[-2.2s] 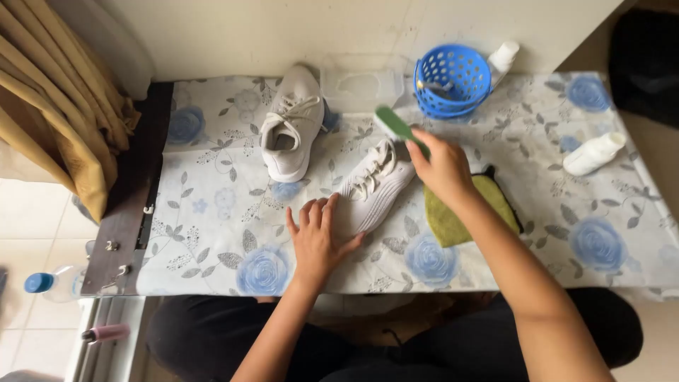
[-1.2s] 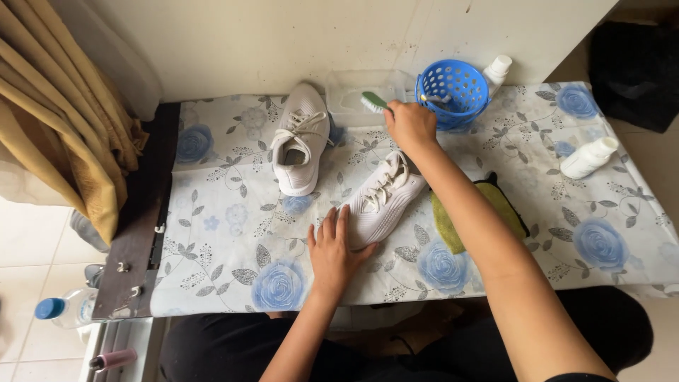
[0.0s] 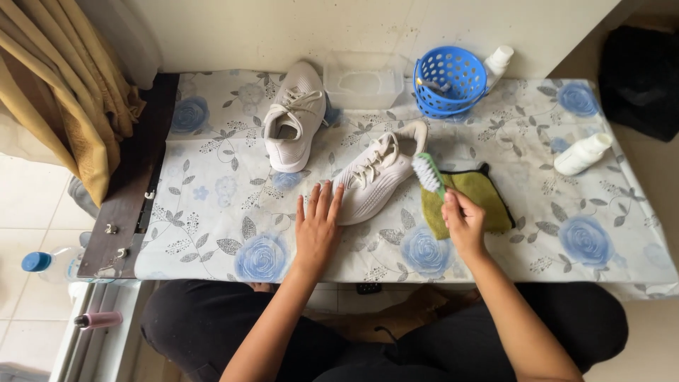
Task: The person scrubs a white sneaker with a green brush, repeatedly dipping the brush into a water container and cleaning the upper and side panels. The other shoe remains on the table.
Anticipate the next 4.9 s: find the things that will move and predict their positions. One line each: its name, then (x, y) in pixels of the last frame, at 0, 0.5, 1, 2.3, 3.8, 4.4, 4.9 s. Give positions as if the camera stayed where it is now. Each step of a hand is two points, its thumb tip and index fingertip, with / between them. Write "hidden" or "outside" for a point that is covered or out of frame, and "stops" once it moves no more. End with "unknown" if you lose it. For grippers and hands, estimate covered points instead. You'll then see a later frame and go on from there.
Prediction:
green scrub brush: (434, 179) (417, 184) (436, 191) (441, 176) (437, 181) (447, 175) (446, 175)
white sneaker: (376, 176) (375, 168) (382, 187) (389, 190) (392, 190) (399, 192) (397, 193)
left hand: (332, 229)/(340, 186) (339, 218)/(345, 197) (345, 235)/(352, 214) (368, 235)/(354, 203) (365, 243)/(352, 181) (386, 240)/(365, 178) (387, 241)/(364, 179)
right hand: (447, 195)/(440, 189) (440, 199)/(427, 199) (452, 193)/(455, 205) (443, 163)/(465, 170) (446, 161)/(456, 181) (469, 161)/(477, 176) (466, 163)/(475, 180)

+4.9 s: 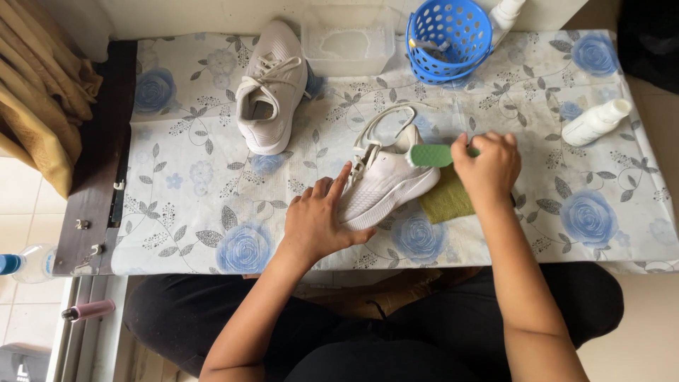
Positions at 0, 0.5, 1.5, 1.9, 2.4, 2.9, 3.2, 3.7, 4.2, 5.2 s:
green scrub brush: (439, 155) (409, 180) (418, 168) (415, 165) (432, 155) (400, 188) (421, 176) (389, 203) (391, 192) (468, 153)
right hand: (462, 141)/(472, 160) (424, 156)/(440, 172) (429, 150)/(452, 150) (428, 148)/(449, 146) (447, 140)/(470, 144) (411, 170)/(431, 169) (428, 157)/(455, 141) (395, 185)/(409, 167) (398, 172)/(414, 163) (484, 130)/(498, 156)

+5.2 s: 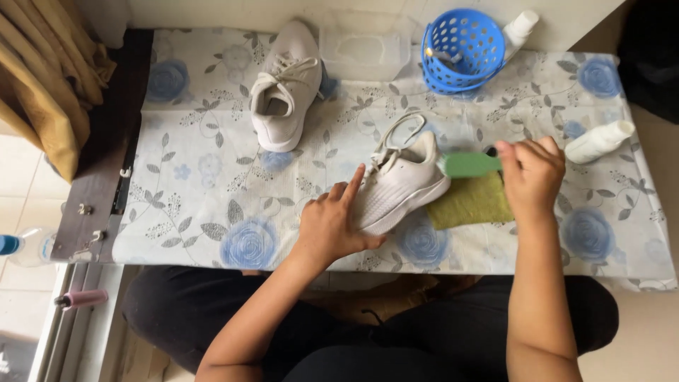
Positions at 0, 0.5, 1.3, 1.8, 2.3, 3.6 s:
green scrub brush: (478, 164) (442, 174) (458, 165) (434, 180) (427, 182) (425, 180)
left hand: (381, 246)/(360, 167) (383, 239)/(360, 164) (384, 236)/(365, 163) stops
right hand: (496, 143)/(509, 169) (443, 166)/(472, 174) (458, 161)/(487, 161) (428, 172)/(462, 168) (423, 173)/(457, 172) (419, 175)/(451, 177)

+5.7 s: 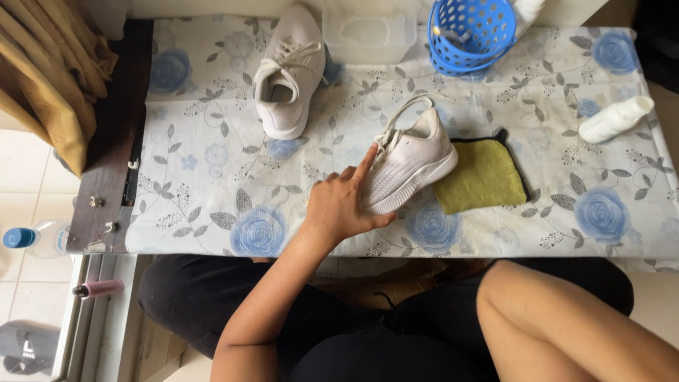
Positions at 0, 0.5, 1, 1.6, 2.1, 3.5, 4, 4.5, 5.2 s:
green scrub brush: hidden (408, 191) (429, 171) (392, 200) (448, 150) (425, 167) (416, 175) (410, 180) (423, 177)

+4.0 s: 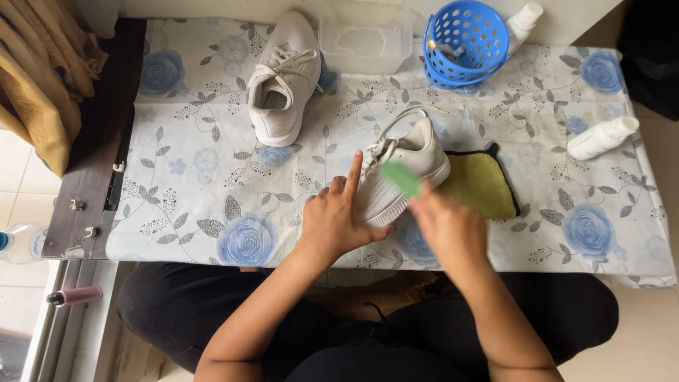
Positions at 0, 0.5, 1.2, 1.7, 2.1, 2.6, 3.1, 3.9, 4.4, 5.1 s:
green scrub brush: (407, 184) (401, 188) (414, 185) (437, 179) (403, 210) (449, 161) (425, 170) (411, 192) (437, 170) (406, 205)
right hand: (410, 202)/(422, 183) (405, 208)/(412, 190) (417, 202)/(428, 190) (440, 198)/(446, 186) (420, 215)/(422, 201) (447, 181)/(466, 171) (423, 197)/(434, 186) (417, 206)/(428, 208) (441, 191)/(449, 199) (418, 221)/(428, 220)

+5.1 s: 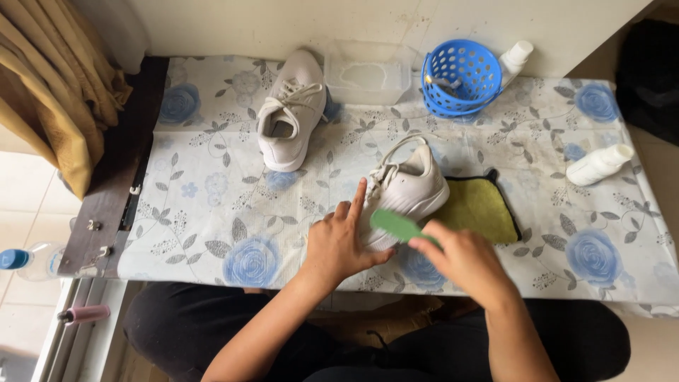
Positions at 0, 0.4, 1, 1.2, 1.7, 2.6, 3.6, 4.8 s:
green scrub brush: (404, 228) (406, 219) (400, 226) (428, 193) (402, 214) (381, 72) (381, 83) (407, 219)
left hand: (393, 256)/(361, 181) (392, 256)/(360, 180) (389, 256)/(357, 177) (389, 257)/(359, 179) (386, 254)/(354, 174) (388, 253)/(355, 177) (385, 249)/(354, 174) (390, 254)/(353, 212)
right hand: (416, 244)/(425, 243) (417, 233)/(426, 238) (412, 236)/(420, 232) (424, 220)/(433, 216) (409, 231)/(419, 222) (388, 83)/(392, 90) (392, 91)/(394, 87) (415, 236)/(419, 218)

